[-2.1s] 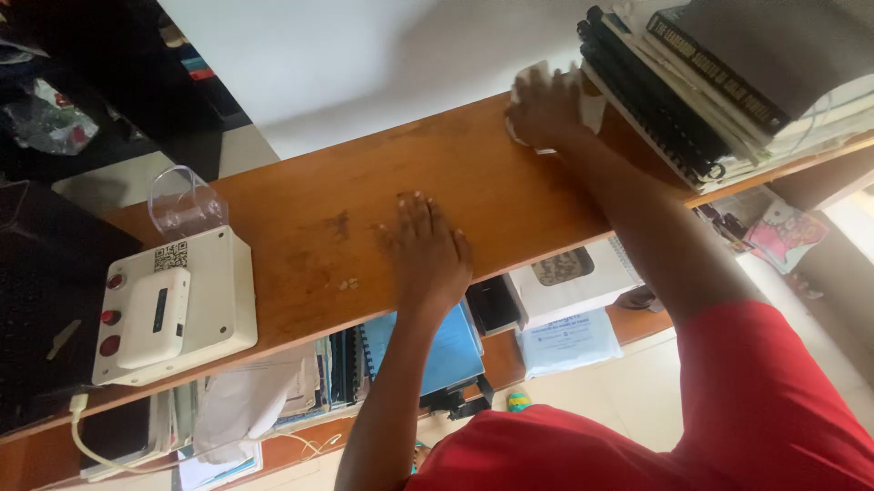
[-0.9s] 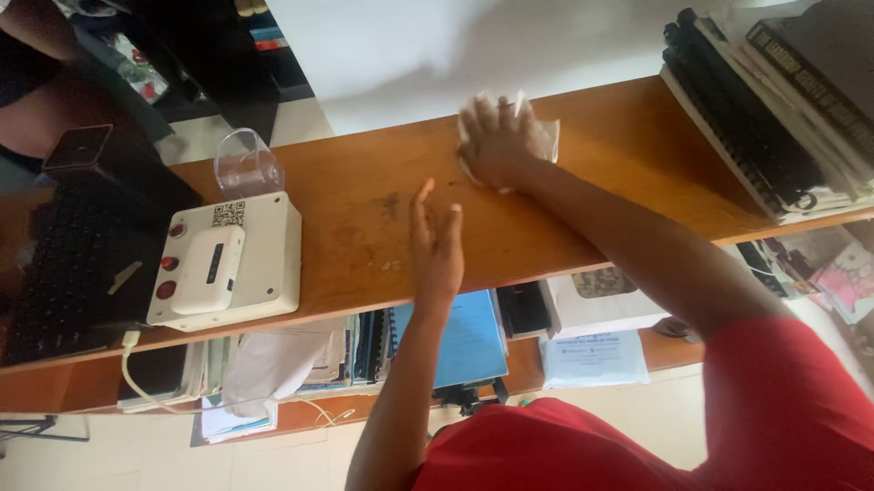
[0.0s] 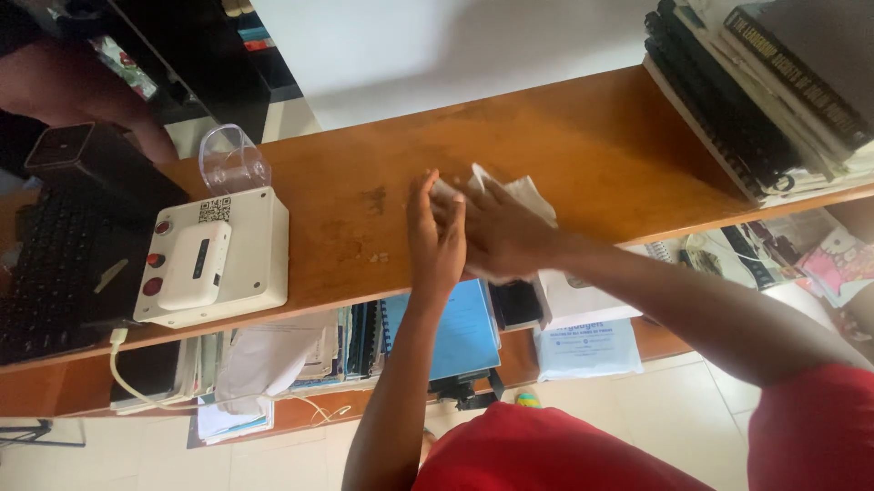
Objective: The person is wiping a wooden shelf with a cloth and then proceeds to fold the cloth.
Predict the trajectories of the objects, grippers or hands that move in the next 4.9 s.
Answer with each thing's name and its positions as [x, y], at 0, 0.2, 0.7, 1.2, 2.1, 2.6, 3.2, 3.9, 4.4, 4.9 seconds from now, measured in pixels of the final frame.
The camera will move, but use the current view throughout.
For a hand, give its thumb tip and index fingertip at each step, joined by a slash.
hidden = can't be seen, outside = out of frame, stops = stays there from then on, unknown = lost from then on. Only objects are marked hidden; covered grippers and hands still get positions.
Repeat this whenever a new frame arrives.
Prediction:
white wiping cloth: [500, 215] [479, 175] [477, 130] [478, 221] [480, 169] [580, 167] [606, 196] [644, 173] [609, 96] [524, 124]
left hand: [459, 198]/[436, 171] [455, 199]/[430, 171] [425, 197]/[413, 173] [432, 194]/[415, 170] [435, 189]/[414, 165] [460, 191]/[424, 162] [458, 184]/[426, 161] [458, 190]/[432, 162] [462, 200]/[438, 172] [418, 192]/[396, 170]
right hand: [451, 262]/[433, 208] [447, 228]/[422, 175] [433, 140]/[433, 102] [437, 261]/[424, 202] [444, 206]/[430, 148] [531, 191]/[527, 152] [551, 185]/[569, 154] [592, 190]/[593, 156] [567, 104]/[569, 89] [469, 127]/[482, 88]

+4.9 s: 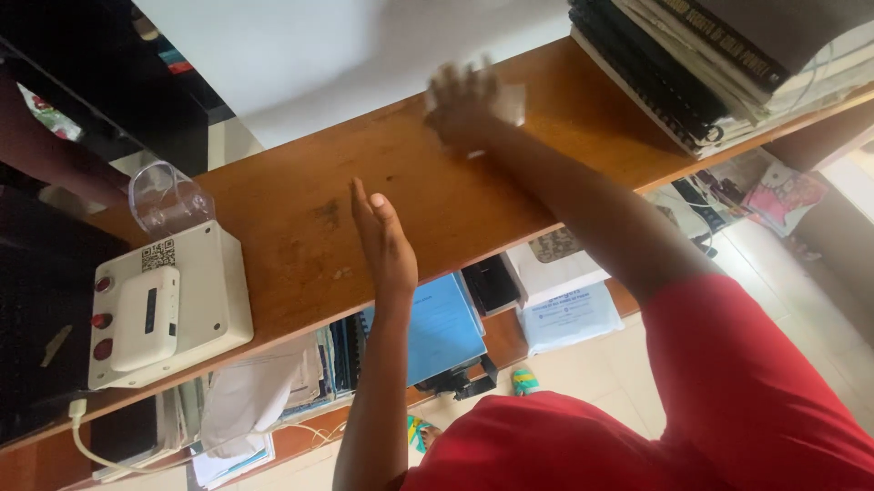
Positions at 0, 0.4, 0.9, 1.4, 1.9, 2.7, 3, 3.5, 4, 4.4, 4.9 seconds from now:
white wiping cloth: [474, 110] [428, 195] [406, 125] [451, 206] [544, 156] [511, 201] [585, 156] [514, 198] [623, 152] [565, 150] [556, 179]
left hand: [375, 198]/[352, 178] [365, 204]/[344, 185] [381, 199]/[361, 179] [400, 196]/[369, 178] [419, 194]/[388, 172] [460, 202]/[414, 179] [469, 206]/[419, 178] [450, 214]/[418, 180] [457, 211]/[419, 181] [455, 212]/[418, 182] [451, 216]/[413, 184]
right hand: [421, 123]/[427, 81] [401, 234]/[365, 197] [365, 149]/[355, 112] [413, 274]/[381, 199] [485, 176]/[490, 126] [468, 227]/[449, 182] [532, 168]/[530, 123] [478, 224]/[464, 177] [591, 160]/[583, 127] [515, 160]/[521, 118] [516, 224]/[495, 188]

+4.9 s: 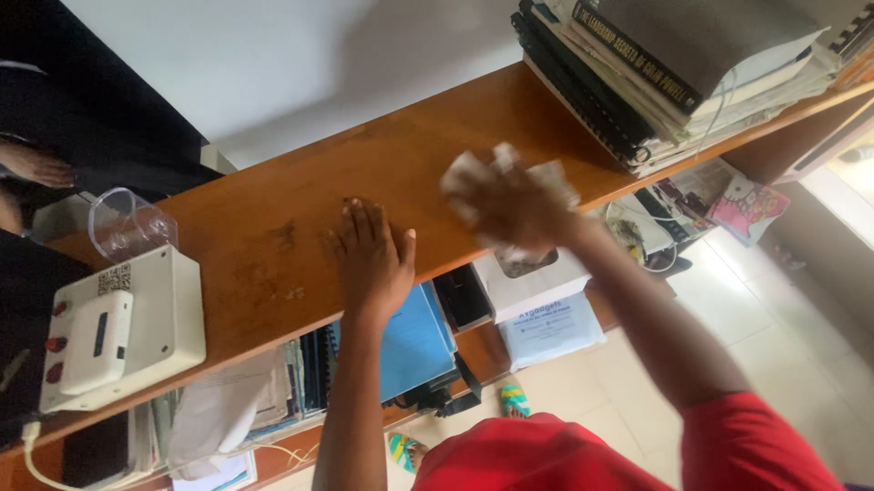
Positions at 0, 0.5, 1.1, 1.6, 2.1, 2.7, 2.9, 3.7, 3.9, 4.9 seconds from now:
white wiping cloth: [508, 195] [513, 125] [395, 177] [448, 117] [512, 95] [408, 220] [454, 229] [421, 226] [425, 245] [332, 214]
left hand: [410, 233]/[374, 203] [410, 235]/[372, 204] [404, 236]/[357, 205] [406, 238]/[361, 208] [409, 239]/[366, 210] [375, 217]/[337, 199] [367, 219]/[339, 197] [340, 223]/[343, 211] [398, 232]/[394, 222] [303, 272]/[294, 253]
right hand: [472, 239]/[451, 205] [468, 143]/[467, 109] [367, 209]/[345, 181] [406, 139]/[400, 102] [470, 106]/[470, 78] [399, 266]/[379, 229] [424, 262]/[414, 235] [384, 259]/[374, 216] [391, 286]/[372, 267] [346, 260]/[289, 236]

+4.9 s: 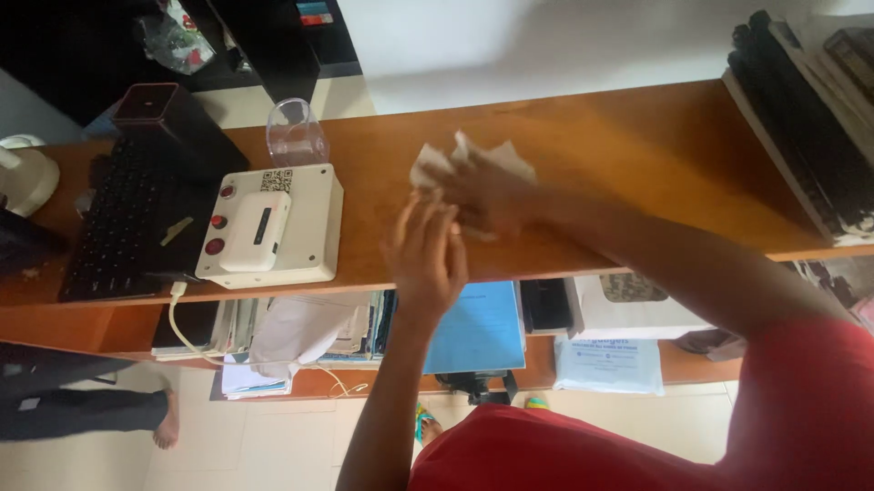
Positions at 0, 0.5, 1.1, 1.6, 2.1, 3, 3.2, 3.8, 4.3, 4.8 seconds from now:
white wiping cloth: [471, 180] [421, 192] [412, 163] [419, 246] [407, 179] [437, 215] [462, 232] [468, 125] [486, 218] [509, 119]
left hand: [453, 228]/[450, 206] [351, 219]/[352, 195] [370, 270]/[350, 199] [384, 272]/[363, 202] [417, 244]/[375, 202] [421, 225]/[383, 188] [451, 204]/[419, 170] [468, 204]/[428, 168] [469, 204]/[419, 159] [468, 207]/[436, 169]
right hand: [468, 229]/[423, 188] [406, 240]/[371, 209] [374, 195]/[368, 147] [378, 292]/[347, 253] [394, 219]/[360, 191] [410, 271]/[375, 227] [417, 275]/[402, 250] [434, 141]/[423, 105] [439, 261]/[420, 227] [476, 144]/[460, 104]

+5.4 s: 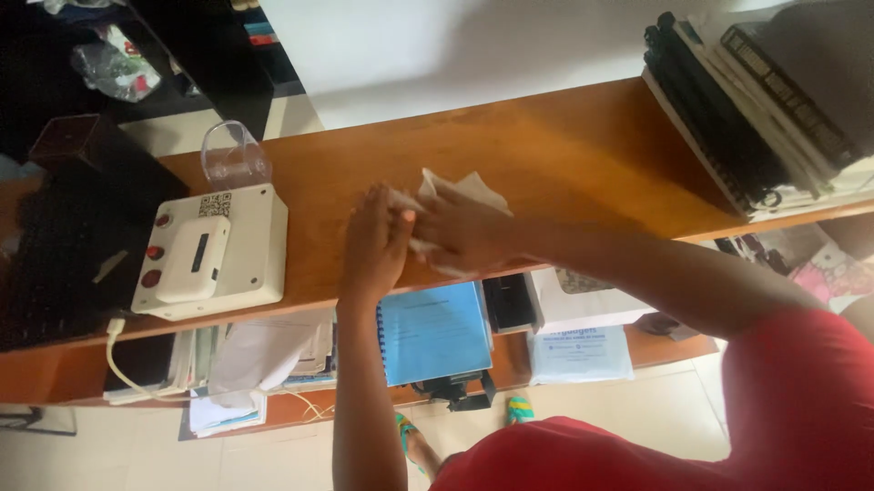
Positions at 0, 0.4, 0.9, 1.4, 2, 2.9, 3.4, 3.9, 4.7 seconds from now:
white wiping cloth: [451, 221] [435, 164] [439, 137] [465, 226] [475, 121] [486, 188] [502, 115] [523, 216] [537, 110]
left hand: [410, 212]/[384, 185] [423, 219]/[386, 177] [429, 224]/[389, 187] [418, 222]/[395, 193] [427, 230]/[396, 193] [401, 214]/[392, 185] [404, 220]/[395, 192] [403, 220]/[396, 188] [475, 209]/[458, 178]
right hand: [422, 261]/[398, 233] [414, 207]/[384, 165] [402, 163]/[388, 119] [441, 266]/[410, 230] [440, 149]/[426, 114] [458, 227]/[431, 191] [463, 129]/[456, 93] [482, 246]/[463, 199] [496, 130]/[490, 99]

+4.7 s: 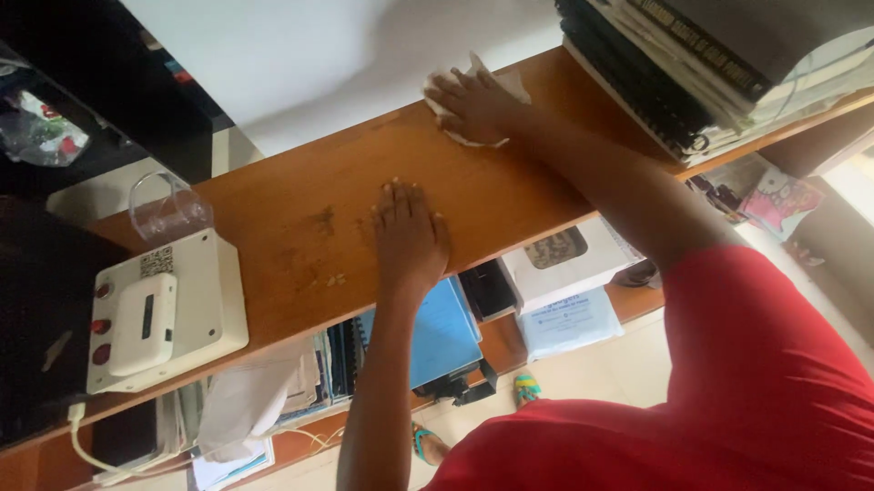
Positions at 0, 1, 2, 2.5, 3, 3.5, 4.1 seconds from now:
white wiping cloth: [477, 101] [515, 146] [548, 161] [554, 94] [546, 87] [582, 131] [515, 197]
right hand: [441, 130]/[428, 99] [480, 175]/[462, 137] [508, 187]/[496, 140] [511, 115]/[510, 77] [511, 93]/[515, 66] [548, 147]/[552, 106] [471, 218]/[473, 173]

